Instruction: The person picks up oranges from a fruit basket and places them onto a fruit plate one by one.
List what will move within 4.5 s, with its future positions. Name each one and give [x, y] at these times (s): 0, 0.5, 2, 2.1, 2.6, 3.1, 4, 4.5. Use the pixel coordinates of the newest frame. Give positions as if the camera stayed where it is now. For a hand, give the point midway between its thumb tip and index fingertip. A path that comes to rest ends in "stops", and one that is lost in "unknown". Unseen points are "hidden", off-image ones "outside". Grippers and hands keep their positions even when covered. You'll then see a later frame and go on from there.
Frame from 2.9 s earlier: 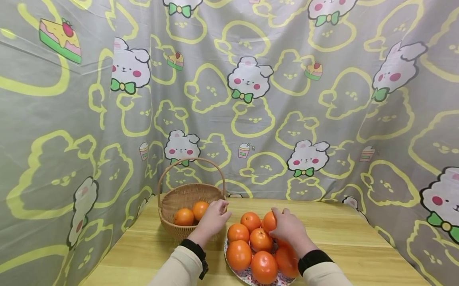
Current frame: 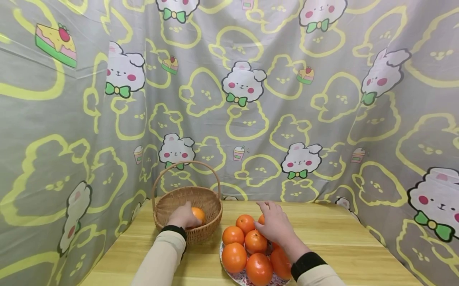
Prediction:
orange: [196, 215] [205, 205] [241, 212] [241, 213] [242, 220] stops
left hand: [199, 212] [210, 205] [225, 200] [218, 198] [198, 202] [199, 205] [202, 216] [197, 219]
right hand: [261, 213] [253, 213] [245, 211] [246, 214] [247, 220] [247, 217] stops

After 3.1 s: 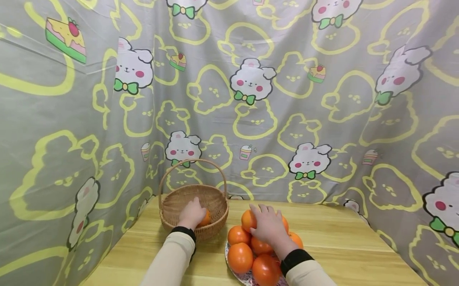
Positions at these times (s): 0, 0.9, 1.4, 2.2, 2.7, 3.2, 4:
orange: [204, 218] [204, 219] [201, 222] [207, 209] [219, 203] [244, 210] [260, 238]
left hand: [205, 204] [208, 215] [204, 218] [212, 208] [224, 203] [247, 212] [243, 218]
right hand: [254, 218] [254, 213] [256, 215] [255, 215] [249, 214] [247, 209] [262, 236]

